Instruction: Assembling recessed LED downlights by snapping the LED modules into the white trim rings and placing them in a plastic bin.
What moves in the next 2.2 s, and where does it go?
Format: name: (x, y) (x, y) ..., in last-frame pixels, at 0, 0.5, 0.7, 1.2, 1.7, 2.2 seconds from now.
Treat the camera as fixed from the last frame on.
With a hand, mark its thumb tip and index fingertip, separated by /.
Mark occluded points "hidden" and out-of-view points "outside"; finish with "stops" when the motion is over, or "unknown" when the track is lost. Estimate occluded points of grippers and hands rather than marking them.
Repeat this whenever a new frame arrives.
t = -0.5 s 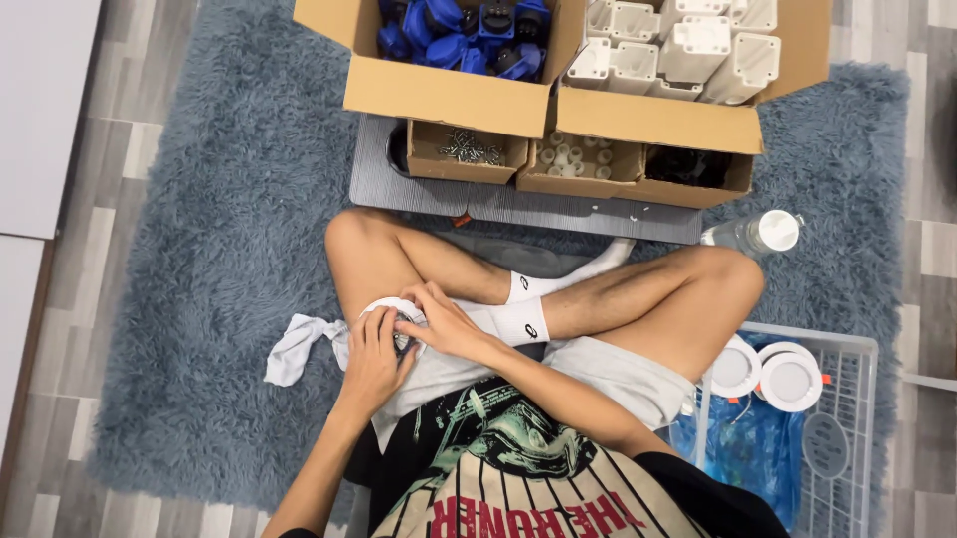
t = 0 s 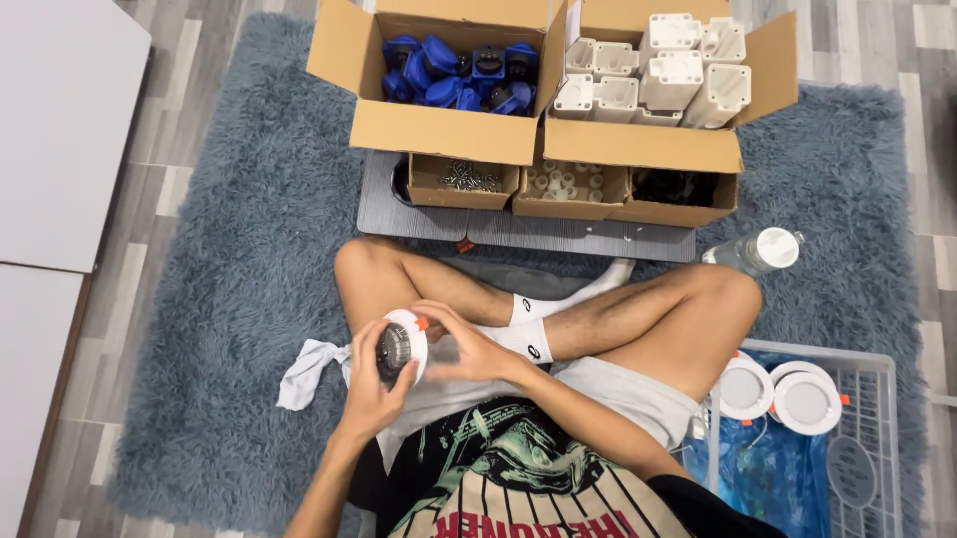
white round LED downlight with orange clips: (402, 348) (472, 356) (488, 361) (547, 345) (560, 338) (768, 367)
left hand: (418, 364)/(389, 322) (484, 391)/(466, 319) (502, 392)/(486, 321) (542, 386)/(545, 315) (559, 364)/(553, 299) (563, 371)/(576, 339)
right hand: (422, 373)/(414, 309) (473, 420)/(469, 309) (488, 421)/(486, 309) (538, 413)/(560, 301) (599, 357)/(577, 297) (771, 375)/(785, 354)

